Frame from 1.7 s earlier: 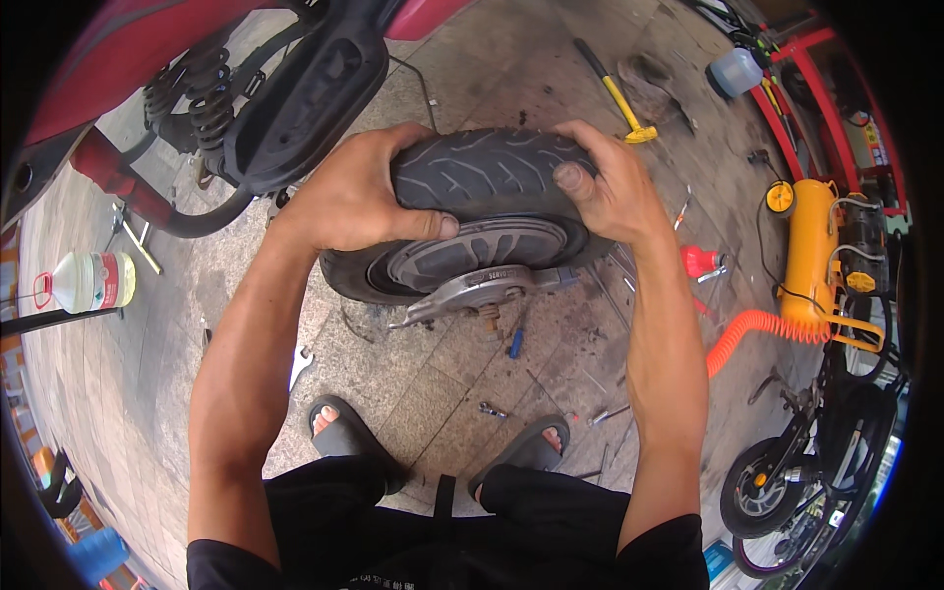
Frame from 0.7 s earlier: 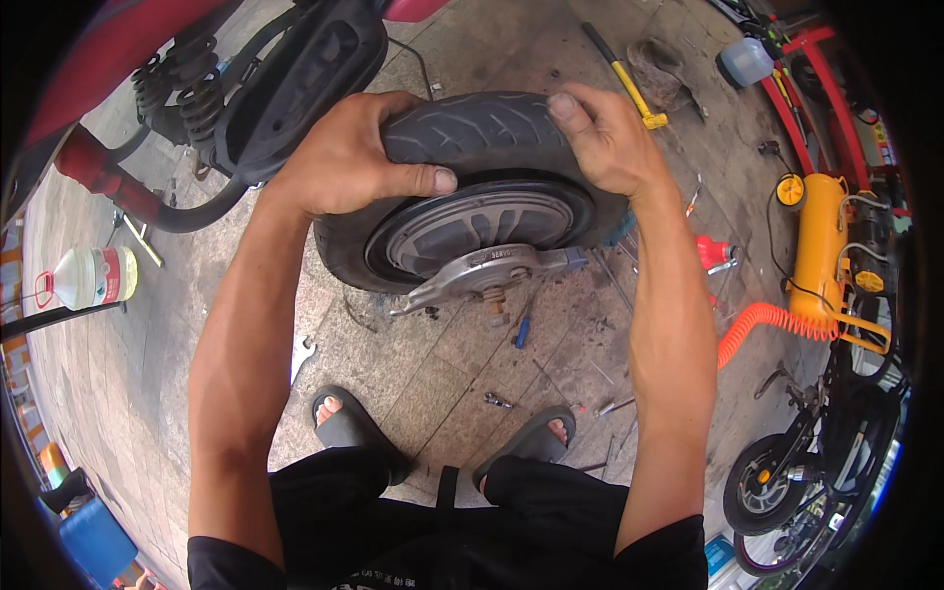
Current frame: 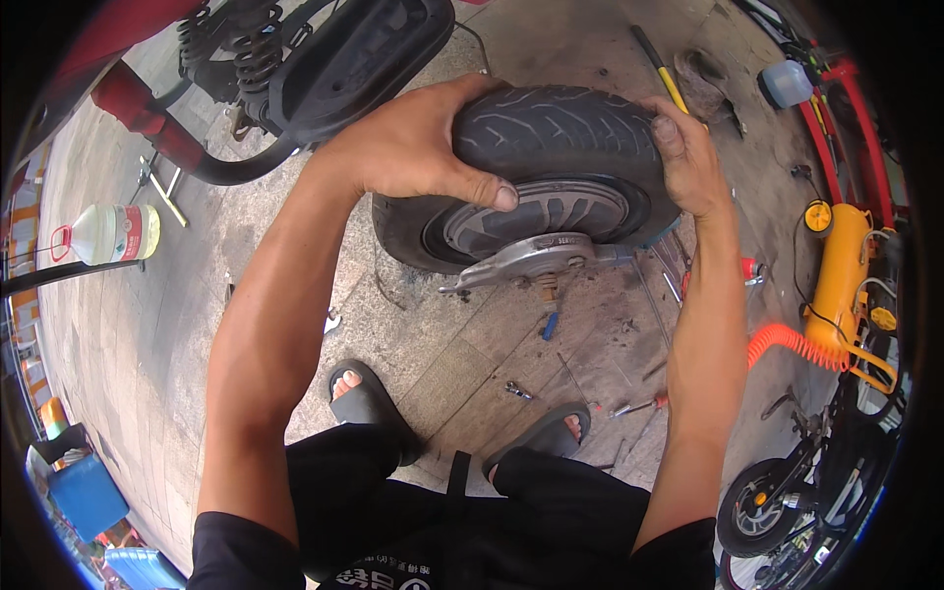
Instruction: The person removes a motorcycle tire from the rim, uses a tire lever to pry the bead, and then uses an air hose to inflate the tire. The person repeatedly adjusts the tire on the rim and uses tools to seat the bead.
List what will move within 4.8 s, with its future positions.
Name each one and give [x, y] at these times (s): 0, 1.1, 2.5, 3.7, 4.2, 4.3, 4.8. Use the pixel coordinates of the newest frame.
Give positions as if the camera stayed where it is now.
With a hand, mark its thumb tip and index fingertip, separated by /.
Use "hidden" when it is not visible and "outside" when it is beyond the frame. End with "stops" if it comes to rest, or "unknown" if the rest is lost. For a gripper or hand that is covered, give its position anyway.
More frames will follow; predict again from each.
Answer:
black scooter tire with hub motor wheel: [528, 192] [570, 216] [570, 208] [545, 209] [543, 226] [545, 233] [532, 240]
left hand: [501, 205]/[493, 95] [518, 211]/[537, 136] [513, 215]/[529, 129] [496, 195]/[491, 103] [529, 145]/[507, 66] [530, 138]/[507, 61] [506, 150]/[488, 65]
right hand: [648, 117]/[637, 104] [700, 130]/[693, 96] [616, 183]/[634, 105] [613, 185]/[644, 117] [634, 137]/[666, 88] [633, 132]/[665, 85] [614, 150]/[645, 73]

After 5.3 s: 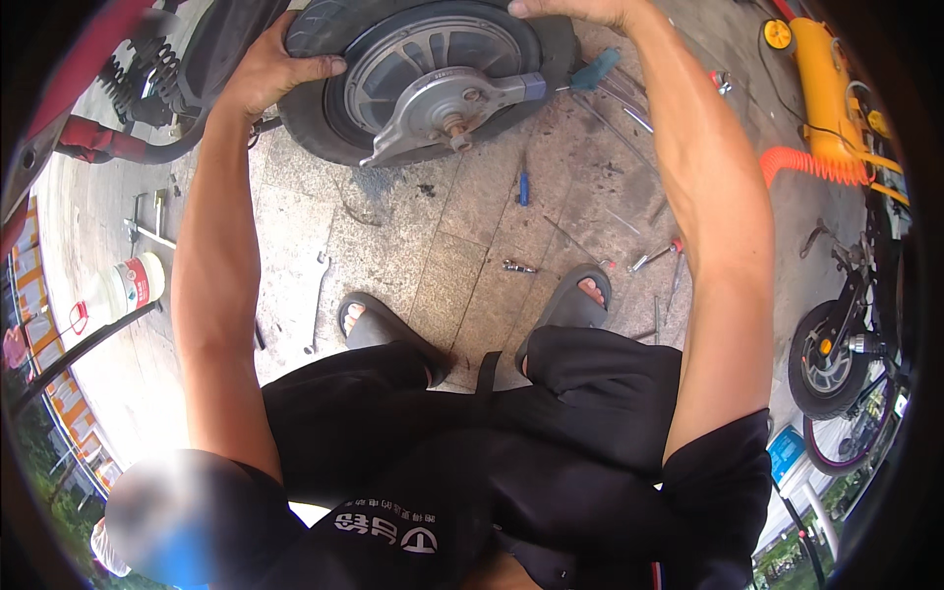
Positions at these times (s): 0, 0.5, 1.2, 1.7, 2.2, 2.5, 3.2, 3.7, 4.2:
black scooter tire with hub motor wheel: [428, 74] [416, 87] [412, 88] [401, 94] [399, 94] [399, 92] [395, 165] [383, 180] [366, 198]
left hand: [341, 67]/[305, 15] [359, 86]/[355, 10] [353, 97]/[355, 8] [339, 85]/[323, 8] [336, 85]/[327, 10] [330, 83]/[321, 13] [353, 232]/[349, 157] [357, 252]/[360, 221] [334, 284]/[332, 231]
right hand: [505, 13]/outside [517, 72]/[496, 7] [461, 70]/[438, 8] [460, 64]/outside [472, 63]/[452, 3] [465, 65]/outside [454, 93]/[453, 102] [431, 157]/[422, 152] [360, 215]/[356, 200]

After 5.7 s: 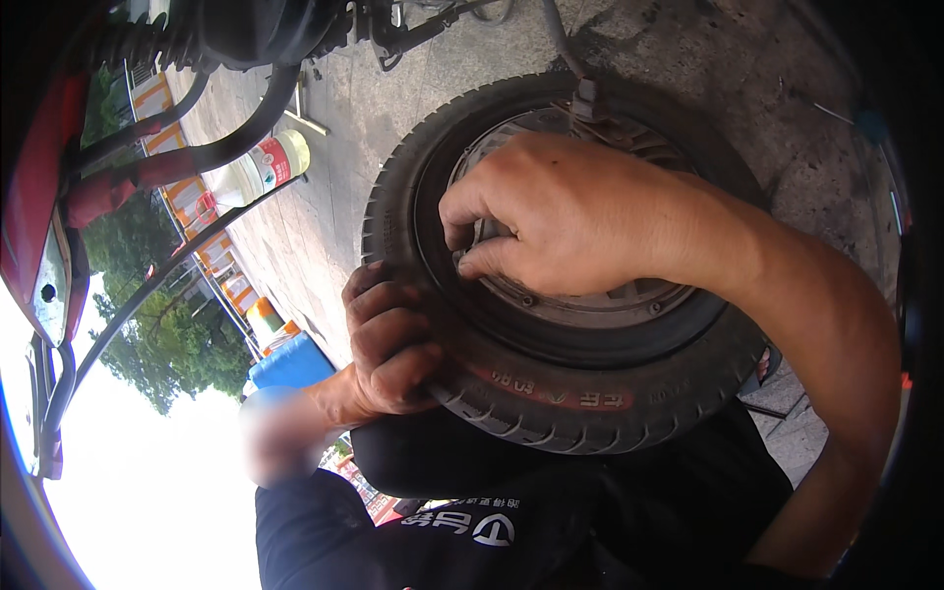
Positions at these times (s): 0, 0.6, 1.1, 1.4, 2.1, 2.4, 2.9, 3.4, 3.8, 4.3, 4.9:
left hand: [481, 363]/[431, 352] [481, 360]/[437, 357] [476, 364]/[435, 354] [472, 360]/[423, 355] [470, 332]/[431, 356] [480, 350]/[438, 358] [477, 356]/[448, 362] [470, 364]/[432, 357] [475, 359]/[437, 352] [482, 360]/[440, 357] [483, 346]/[441, 352]
right hand: [477, 262]/[473, 236] [474, 260]/[479, 237] [466, 255]/[476, 234] [465, 254]/[472, 235] [522, 298]/[483, 260] [533, 303]/[497, 268] [490, 274]/[481, 250] [475, 261]/[481, 243] [485, 260]/[475, 242] [508, 263]/[473, 245] [523, 301]/[493, 257]

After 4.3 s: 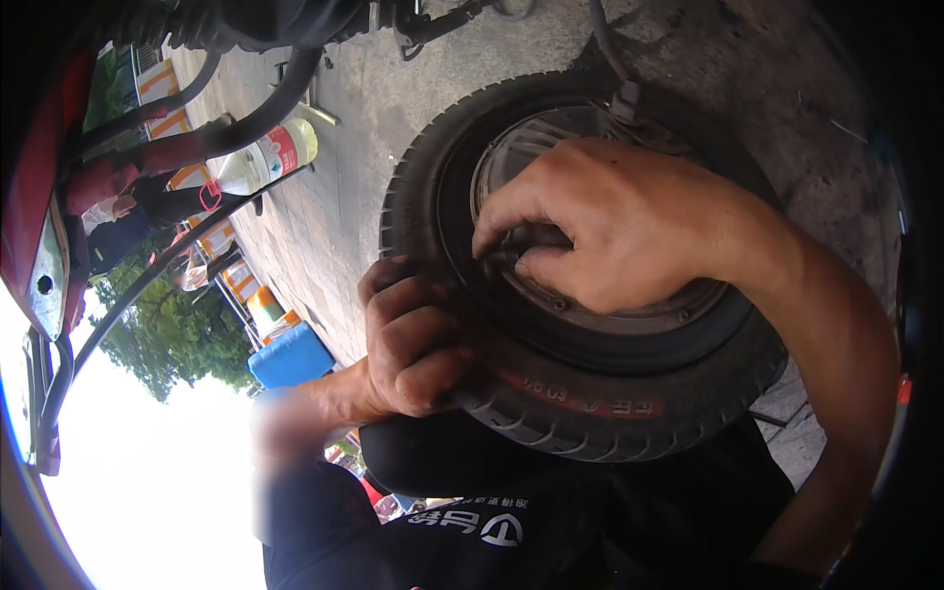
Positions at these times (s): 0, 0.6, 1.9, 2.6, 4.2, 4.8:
black scooter tire with hub motor wheel: [584, 265] [582, 267] [590, 261] [597, 262] [682, 72] [681, 68]
left hand: [498, 361]/[459, 359] [501, 348]/[460, 353] [474, 329]/[454, 327] [474, 344]/[444, 349] outside [580, 23]/outside
right hand: [532, 264]/[496, 244] [546, 304]/[517, 258] [472, 239]/[495, 224] [491, 279]/[488, 247] unknown

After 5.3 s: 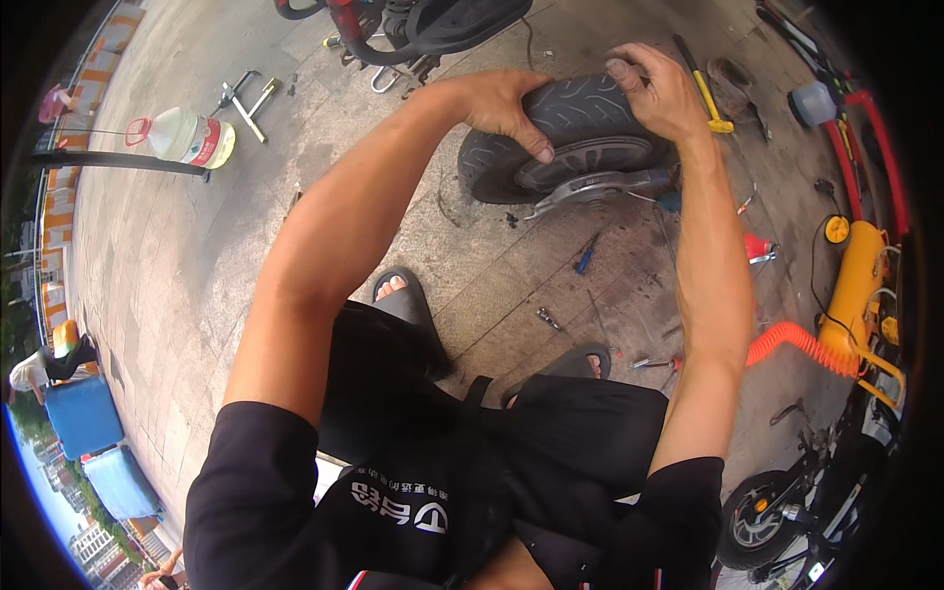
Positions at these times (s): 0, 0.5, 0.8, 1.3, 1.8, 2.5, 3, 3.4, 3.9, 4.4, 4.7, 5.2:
black scooter tire with hub motor wheel: [569, 145] [576, 144] [573, 142] [569, 141] [572, 135] [585, 126] [576, 134] [567, 141] [570, 138] [568, 128] [565, 118] [571, 113]
left hand: [547, 168]/[551, 91] [573, 156]/[571, 89] [571, 139]/[567, 84] [574, 127]/[571, 92] [571, 117]/[568, 77] [560, 125]/[543, 61] [545, 121]/[530, 79] [558, 121]/[544, 55] [537, 114]/[523, 71] [535, 91]/[532, 65] [524, 84]/[521, 57] [542, 74]/[532, 45]
right hand: [612, 64]/[618, 55] [615, 90]/[625, 58] [599, 124]/[602, 62] [601, 120]/[608, 67] [605, 107]/[603, 48] [620, 93]/[629, 39] [644, 121]/[653, 69] [584, 114]/[581, 43] [591, 98]/[594, 43] [581, 74]/[595, 38] [566, 65]/[577, 37] [571, 60]/[578, 33]

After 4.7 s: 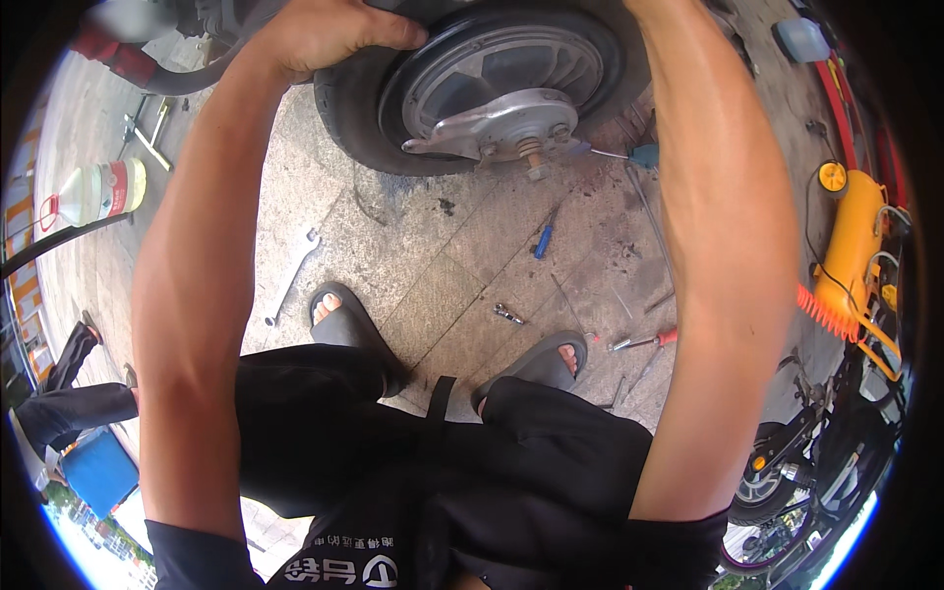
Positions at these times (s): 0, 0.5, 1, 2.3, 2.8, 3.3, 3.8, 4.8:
left hand: [415, 43]/[411, 3] [439, 21]/outside [433, 24]/outside [449, 35]/outside [442, 17]/outside [452, 19]/outside [475, 31]/outside [466, 19]/outside
right hand: [472, 1]/outside outside outside [535, 28]/outside [534, 12]/outside outside [502, 2]/outside outside

